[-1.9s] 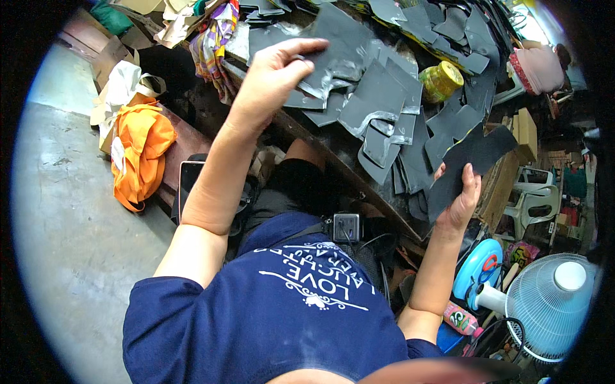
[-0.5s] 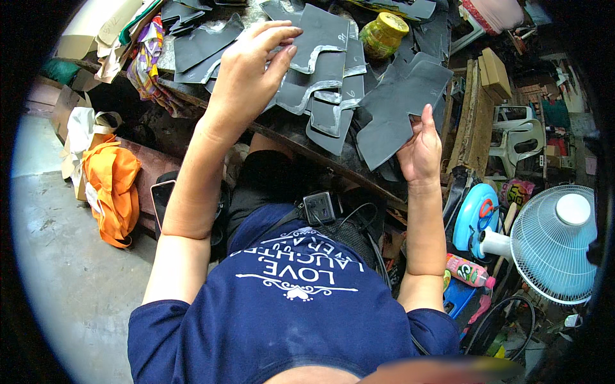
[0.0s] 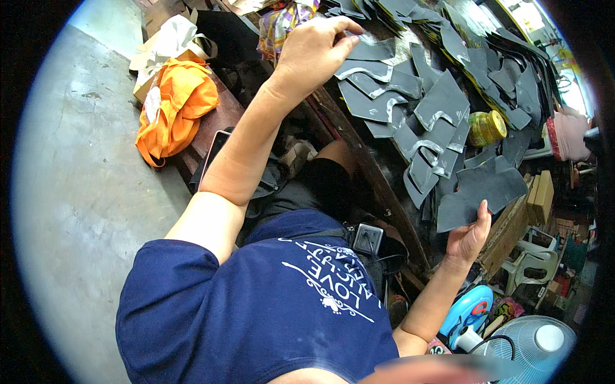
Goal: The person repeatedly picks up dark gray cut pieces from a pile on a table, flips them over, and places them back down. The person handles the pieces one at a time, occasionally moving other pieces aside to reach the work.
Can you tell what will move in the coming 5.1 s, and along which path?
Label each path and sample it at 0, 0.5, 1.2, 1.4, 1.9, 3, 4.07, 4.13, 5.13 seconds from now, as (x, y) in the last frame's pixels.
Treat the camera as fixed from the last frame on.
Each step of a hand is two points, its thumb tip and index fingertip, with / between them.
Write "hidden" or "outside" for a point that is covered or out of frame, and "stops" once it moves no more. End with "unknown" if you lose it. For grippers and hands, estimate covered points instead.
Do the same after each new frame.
dark gray cut piece with curved glued edge: (365, 70) (365, 70) (365, 70) (365, 70) (365, 70) (365, 70) (365, 70) (365, 70) (385, 62)
dark gray cut piece with curved glued edge: (373, 48) (373, 48) (372, 45) (375, 47) (365, 45) (356, 46) (442, 81) (448, 80) (420, 129)
left hand: (357, 40)/(358, 32) (324, 72)/(333, 59) (349, 63)/(357, 47) (357, 63)/(366, 44) (343, 62)/(347, 54) (331, 44)/(331, 27) (412, 44)/(419, 35) (425, 48)/(431, 40) (378, 60)/(390, 41)

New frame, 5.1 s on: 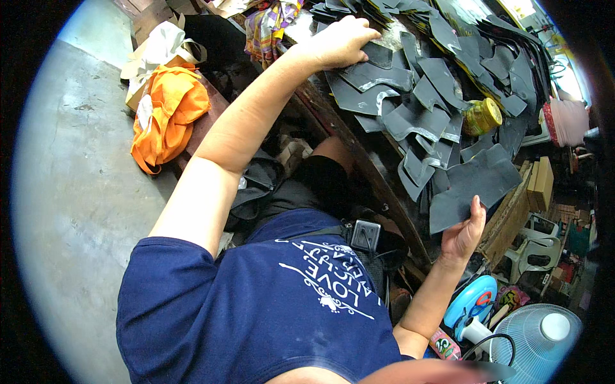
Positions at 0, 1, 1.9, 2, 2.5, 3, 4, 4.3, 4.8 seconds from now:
dark gray notched cut piece: (474, 185) (474, 159) (470, 155) (468, 155) (470, 156) (470, 154) (466, 143) (465, 144) (475, 137)
dark gray cut piece with curved glued edge: (373, 55) (394, 185) (393, 188) (393, 189) (392, 196) (397, 201) (402, 199) (403, 200) (412, 198)
left hand: (367, 54)/(378, 34) (424, 157)/(435, 147) (423, 163)/(433, 151) (424, 163)/(433, 151) (444, 150)/(431, 160) (448, 155)/(439, 162) (444, 176)/(448, 152) (443, 177)/(450, 152) (449, 171)/(457, 142)
right hand: (475, 199)/(473, 192) (469, 168)/(475, 155) (464, 160)/(473, 146) (463, 159)/(471, 147) (460, 161)/(467, 145) (452, 170)/(470, 149) (453, 177)/(476, 148) (455, 175)/(467, 145) (451, 177)/(493, 151)

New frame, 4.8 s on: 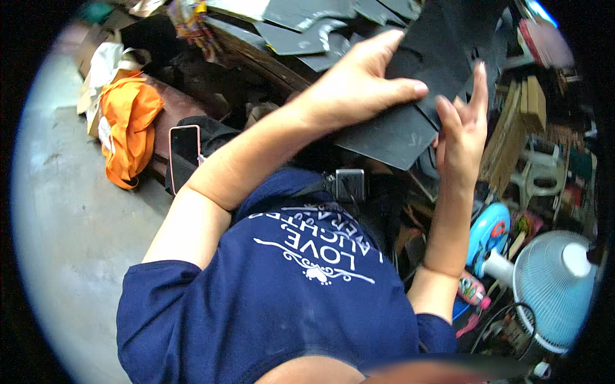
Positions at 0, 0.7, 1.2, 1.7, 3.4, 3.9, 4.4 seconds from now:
dark gray notched cut piece: (450, 53) (468, 46) outside outside outside stops
dark gray cut piece with curved glued edge: (389, 132) (376, 131) (242, 68) (214, 20) outside stops
left hand: (425, 93)/(428, 59) (421, 67)/(408, 69) (285, 3)/outside outside unknown
right hand: (430, 99)/(475, 66) (415, 125)/(440, 86) (429, 113)/(466, 87) (419, 111)/(454, 82) (408, 115)/(449, 82) (406, 114)/(447, 81) (405, 113)/(444, 81)

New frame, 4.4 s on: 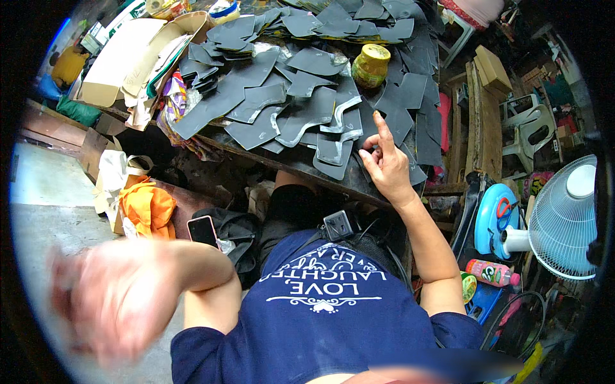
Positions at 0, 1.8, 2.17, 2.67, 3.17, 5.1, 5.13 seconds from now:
left hand: (117, 319)/(74, 230) (296, 181)/(298, 167) (309, 80)/(308, 68) (343, 51)/(332, 39) (335, 25)/(335, 19) (281, 119)/(278, 108) (274, 121)/(271, 111)
right hand: (362, 154)/(378, 113) (367, 74)/(407, 35) (367, 77)/(406, 37) (364, 80)/(404, 38) (363, 81)/(402, 39) (370, 76)/(403, 36) (370, 76)/(404, 36)

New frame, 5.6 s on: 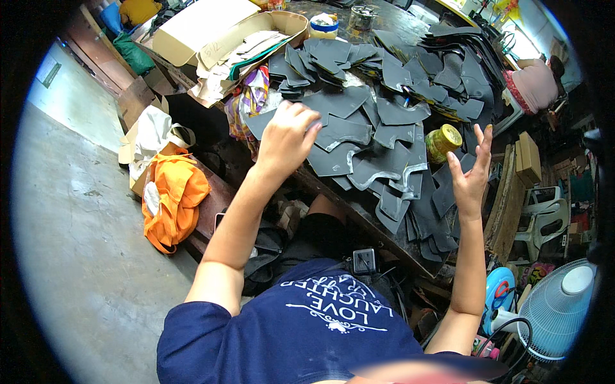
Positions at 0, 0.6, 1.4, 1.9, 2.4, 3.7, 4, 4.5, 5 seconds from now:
dark gray notched cut piece: hidden hidden (445, 165) (449, 172) (448, 168) (427, 150) (424, 151) (426, 148) (439, 151)
dark gray cut piece with curved glued edge: (341, 132) (341, 132) (350, 133) (357, 133) (361, 130) (366, 197) (367, 200) stops
left hand: (317, 126)/(315, 117) (330, 52)/(330, 50) (364, 143)/(381, 127) (359, 116)/(364, 107) (357, 107)/(356, 100) (392, 165)/(396, 160) (394, 168)/(399, 162) (391, 158)/(395, 161) (388, 169)/(395, 163)
right hand: (451, 153)/(490, 126) (433, 194)/(452, 161) (442, 171)/(430, 164) (443, 179)/(444, 174) (442, 172)/(444, 164) (418, 159)/(422, 146) (415, 160)/(419, 147) (414, 160)/(419, 149) (427, 158)/(431, 150)

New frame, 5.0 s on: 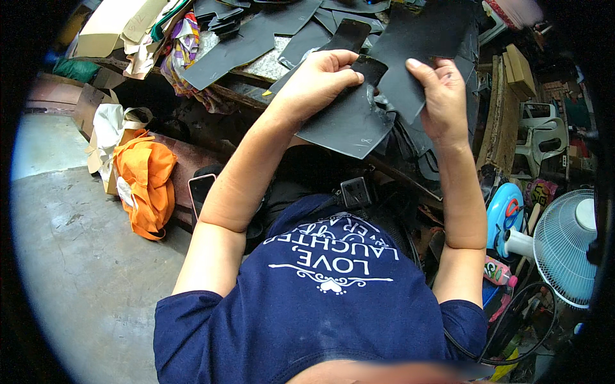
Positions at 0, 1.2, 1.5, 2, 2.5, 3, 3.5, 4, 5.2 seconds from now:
dark gray notched cut piece: (421, 50) (401, 52) (405, 55) (392, 47) (390, 50) (397, 38) outside (292, 14) (292, 14)
dark gray cut piece with curved glued edge: (348, 121) (351, 128) (353, 131) (359, 126) (355, 128) (365, 130) (298, 90) hidden (247, 43)
left hand: (360, 78)/(368, 71) (373, 60)/(378, 71) (377, 60)/(381, 70) (382, 71)/(381, 62) (379, 83)/(377, 63) (385, 82)/(382, 57) (305, 46)/(308, 39) (279, 50)/(262, 16) (269, 53)/(252, 39)
right hand: (408, 59)/(411, 51) (395, 73)/(398, 55) (393, 77)/(401, 57) (392, 71)/(400, 46) (393, 90)/(402, 50) (396, 94)/(425, 52) (387, 108)/(412, 49) (405, 105)/(424, 60) (409, 106)/(411, 74)

